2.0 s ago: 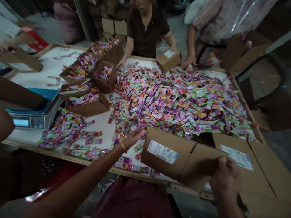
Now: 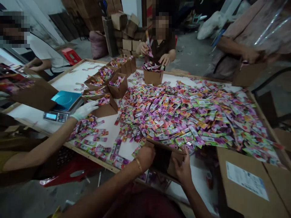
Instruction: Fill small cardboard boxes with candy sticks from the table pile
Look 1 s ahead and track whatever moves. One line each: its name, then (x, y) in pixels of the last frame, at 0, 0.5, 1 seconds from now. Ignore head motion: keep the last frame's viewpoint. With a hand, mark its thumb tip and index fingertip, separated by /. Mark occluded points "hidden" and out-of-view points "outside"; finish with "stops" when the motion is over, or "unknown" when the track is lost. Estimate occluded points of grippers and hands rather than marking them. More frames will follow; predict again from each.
left hand: (151, 153)/(152, 155) (147, 143)/(150, 142) (150, 151)/(156, 142)
right hand: (172, 156)/(181, 146) (170, 166)/(170, 146) (157, 169)/(160, 156)

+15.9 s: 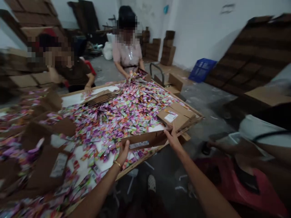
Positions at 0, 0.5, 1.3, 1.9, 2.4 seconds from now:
small cardboard box with white label: (145, 141) (135, 139) (131, 143) (133, 143) (128, 145)
left hand: (126, 141)/(125, 140) (114, 145)/(118, 147) (127, 153)/(124, 149) (127, 146)/(121, 141) (119, 144)/(120, 138)
right hand: (165, 129)/(172, 120) (151, 130)/(152, 120) (141, 131)/(144, 125) (138, 136)/(139, 130) (136, 150)/(130, 142)

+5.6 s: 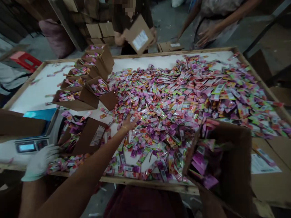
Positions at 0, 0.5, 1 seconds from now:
handful of colorful candy sticks: (143, 120) (180, 123) (176, 107)
left hand: (143, 110)/(141, 107) (179, 122)/(166, 117) (179, 105)/(174, 106)

